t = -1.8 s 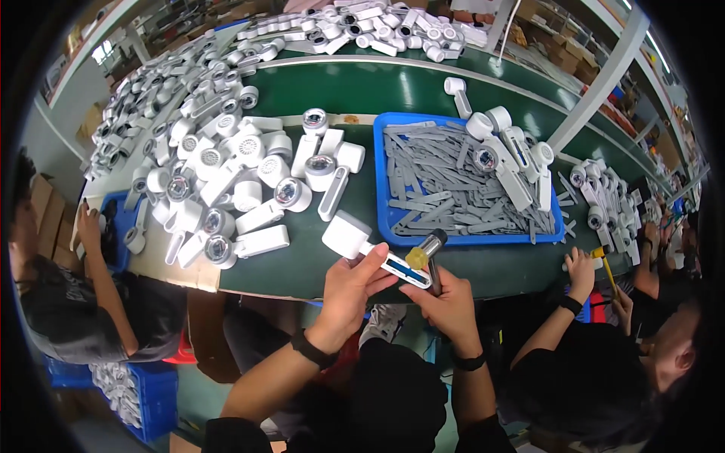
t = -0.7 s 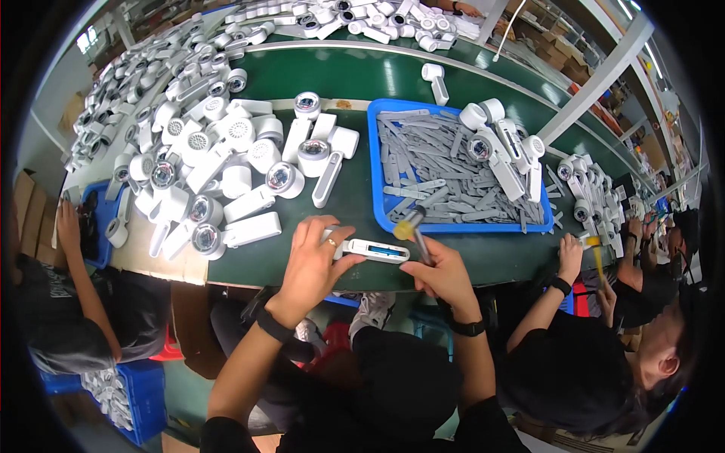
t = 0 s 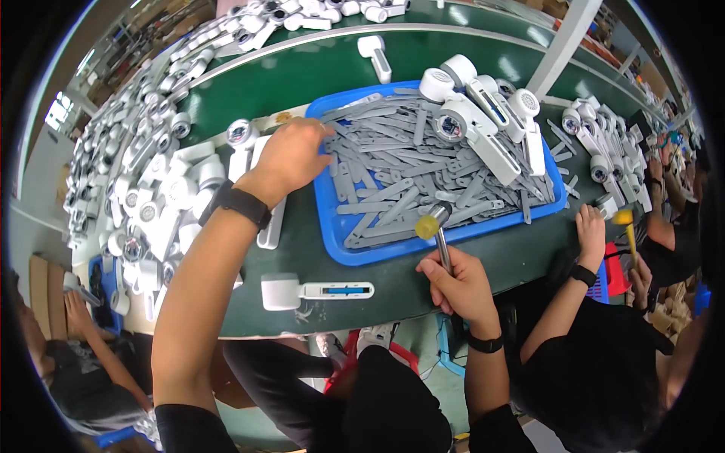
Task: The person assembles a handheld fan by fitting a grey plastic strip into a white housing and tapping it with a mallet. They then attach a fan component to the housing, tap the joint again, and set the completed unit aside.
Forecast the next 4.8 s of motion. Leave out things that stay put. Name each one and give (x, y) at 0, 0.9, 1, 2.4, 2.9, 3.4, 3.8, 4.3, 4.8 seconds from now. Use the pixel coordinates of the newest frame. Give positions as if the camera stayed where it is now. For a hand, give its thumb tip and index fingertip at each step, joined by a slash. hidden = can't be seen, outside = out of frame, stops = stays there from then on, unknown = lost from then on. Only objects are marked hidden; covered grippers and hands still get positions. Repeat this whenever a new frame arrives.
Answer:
yellow-faced mallet: (443, 249) (463, 251) (438, 265) (446, 266) (396, 284) (390, 297) (398, 308) (387, 312) (391, 290)
grey plastic strip: hidden (351, 248) (360, 267) (392, 272) (349, 294) (346, 299) (343, 303) (342, 301) (344, 309)
left hand: (327, 157)/(329, 136) (299, 235)/(319, 214) (309, 262)/(327, 240) (308, 288)/(282, 264) (332, 307)/(304, 272) (334, 310)/(318, 294) stops
right hand: (427, 262)/(423, 270) (434, 257)/(419, 256) (402, 272)/(391, 264) (420, 274)/(412, 280) (373, 296)/(371, 286) (374, 304)/(379, 307) (380, 321)/(378, 313) (382, 323)/(367, 302) (367, 303)/(361, 299)

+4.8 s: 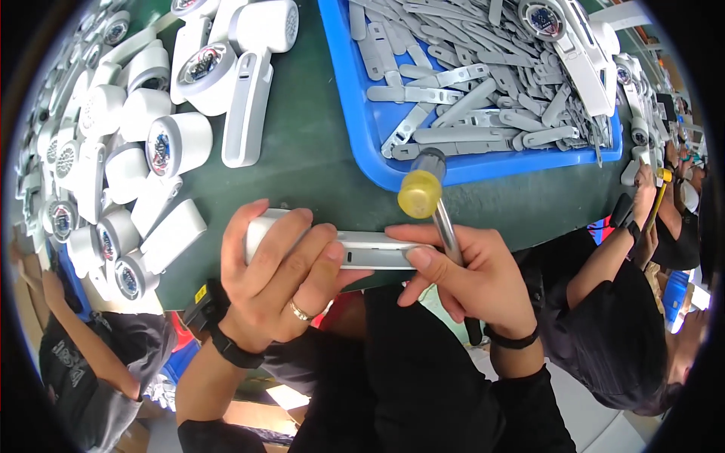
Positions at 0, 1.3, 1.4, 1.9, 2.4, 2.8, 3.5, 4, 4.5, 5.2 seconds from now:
yellow-faced mallet: (444, 226) (473, 245) (452, 255) (455, 249) (409, 253) (423, 216) (458, 176) (521, 170) (518, 176) (508, 244)
white handheld fan: (340, 247) (356, 237) (363, 240) (320, 234) (320, 227) (324, 224) (341, 225) (333, 231) stops
grey plastic strip: (376, 258) (385, 224) (384, 228) (359, 222) (357, 217) (358, 214) hidden hidden hidden hidden
left hand: (356, 260)/(333, 245) (353, 243)/(363, 225) (355, 244)/(365, 228) (328, 239)/(315, 212) (330, 234)/(316, 210) (331, 236)/(316, 209) (314, 236)/(287, 196) (359, 30)/outside outside (396, 290)/(381, 256)
right hand: (412, 249)/(394, 236) (473, 278)/(479, 247) (475, 278)/(479, 247) (473, 279)/(474, 244) (437, 276)/(430, 240) (402, 248)/(422, 205) (443, 191)/(420, 194) (500, 178)/(480, 182) (495, 186)/(477, 189) (484, 257)/(451, 242)

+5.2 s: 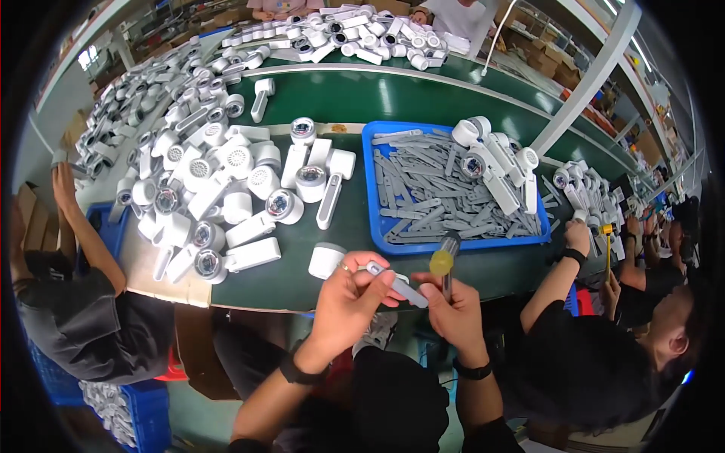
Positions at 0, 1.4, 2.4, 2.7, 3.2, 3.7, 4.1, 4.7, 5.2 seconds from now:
yellow-faced mallet: (447, 279) (459, 279) (467, 259) (468, 255) (470, 260) (440, 257) (465, 254) (468, 254) (477, 259)
grey plastic strip: (398, 284) (409, 283) hidden hidden (384, 241) (350, 275) hidden hidden hidden
grey plastic strip: hidden hidden hidden (418, 173) (432, 196) (395, 246) (334, 252) (389, 188) (420, 152)
left hand: (388, 275)/(383, 264) (387, 300)/(382, 256) (411, 187)/(421, 182) (420, 177)/(425, 171) (420, 239)/(433, 215) (390, 267)/(383, 222) (319, 210)/(340, 222) (432, 178)/(421, 169) (442, 168)/(429, 161)
right hand: (434, 283)/(418, 281) (435, 287)/(429, 281) (452, 261)/(443, 264) (451, 259)/(442, 263) (451, 263)/(440, 263) (415, 267)/(412, 274) (446, 257)/(433, 256) (452, 257)/(442, 259) (460, 263)/(447, 262)

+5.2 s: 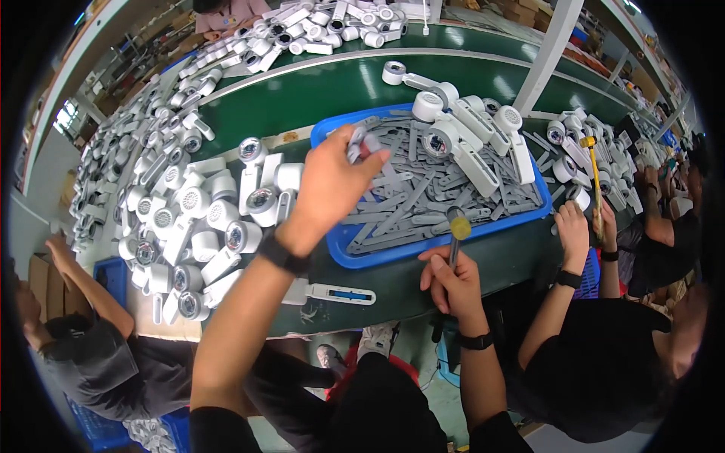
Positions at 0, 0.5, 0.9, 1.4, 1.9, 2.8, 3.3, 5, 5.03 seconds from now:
yellow-faced mallet: (454, 251) (420, 282) (385, 274) (384, 275) (371, 277) (376, 277) (403, 287) (368, 296) (367, 296)
grey plastic strip: (356, 144) (287, 313) (281, 302) (308, 305) (310, 322) (309, 321) (314, 324) (291, 304) (292, 304)
grey plastic strip: (379, 156) (370, 284) (346, 288) (341, 291) (341, 294) (343, 292) (353, 293) (337, 292) (336, 292)
left hand: (385, 156)/(371, 151) (298, 294)/(310, 294) (289, 283)/(284, 284) (316, 299)/(315, 284) (316, 304)/(316, 287) (315, 304)/(334, 292) (308, 314)/(332, 292) (311, 311)/(309, 281) (310, 310)/(309, 281)
right hand: (433, 260)/(420, 260) (391, 291)/(390, 286) (366, 290)/(361, 279) (366, 293)/(361, 286) (361, 296)/(360, 290) (359, 290)/(357, 290) (411, 308)/(406, 275) (384, 323)/(366, 293) (383, 322)/(366, 293)

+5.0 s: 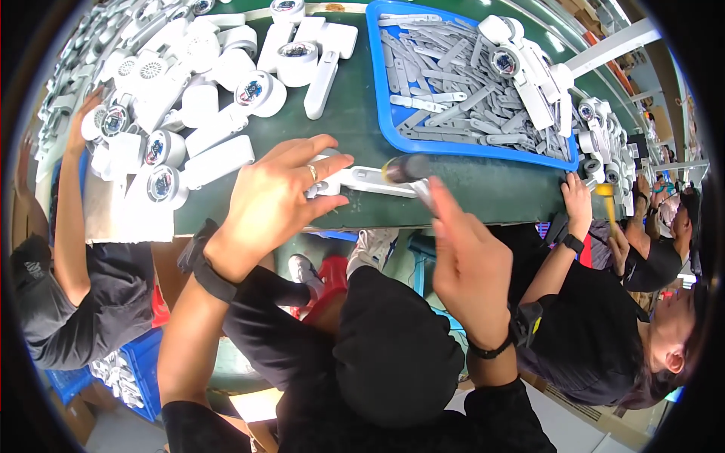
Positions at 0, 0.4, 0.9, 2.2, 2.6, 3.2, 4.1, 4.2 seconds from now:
yellow-faced mallet: (424, 190) (448, 198) (428, 177) (479, 156) (472, 164) (461, 170) (450, 161) (453, 159)
white handheld fan: (357, 178) (358, 175) (358, 177) (334, 158) (246, 85) (127, 20) hidden hidden
grey plastic strip: (381, 180) (384, 179) (385, 178) (365, 143) (266, 48) hidden hidden hidden
left hand: (338, 201)/(349, 160) (334, 198)/(346, 159) (334, 203)/(342, 145) (313, 180)/(296, 150) (196, 95)/(258, 121) (123, 33)/(97, 48) outside/(348, 28) outside/(385, 42)
right hand: (436, 226)/(425, 186) (461, 225)/(460, 187) (412, 198)/(425, 170) (463, 163)/(451, 177) (458, 169)/(448, 179) (447, 175)/(442, 184) (444, 174)/(437, 182) (442, 173)/(434, 182)

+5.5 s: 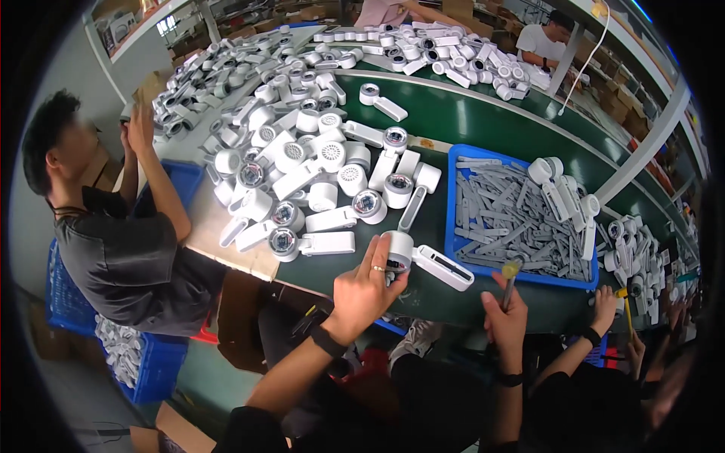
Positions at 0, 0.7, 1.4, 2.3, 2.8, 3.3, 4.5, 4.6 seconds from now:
yellow-faced mallet: (509, 290) (477, 278) (476, 272) (465, 261) (481, 281) (499, 277) (474, 283) (474, 285)
white handheld fan: (424, 258) (428, 274) (428, 269) (420, 262) (429, 271) (417, 269) (424, 273) (426, 273)
grey plastic strip: hidden hidden hidden hidden (375, 333) (458, 276) (440, 281) (442, 281)
left hand: (401, 272)/(385, 234) (422, 283)/(405, 256) (108, 334)/(118, 327) unknown
right hand: (485, 295)/(491, 276) (456, 295)/(460, 282) (458, 286)/(458, 276) (453, 280)/(455, 271) (464, 292)/(465, 281) (471, 286)/(469, 287) (461, 288)/(458, 282) (459, 289)/(456, 284)

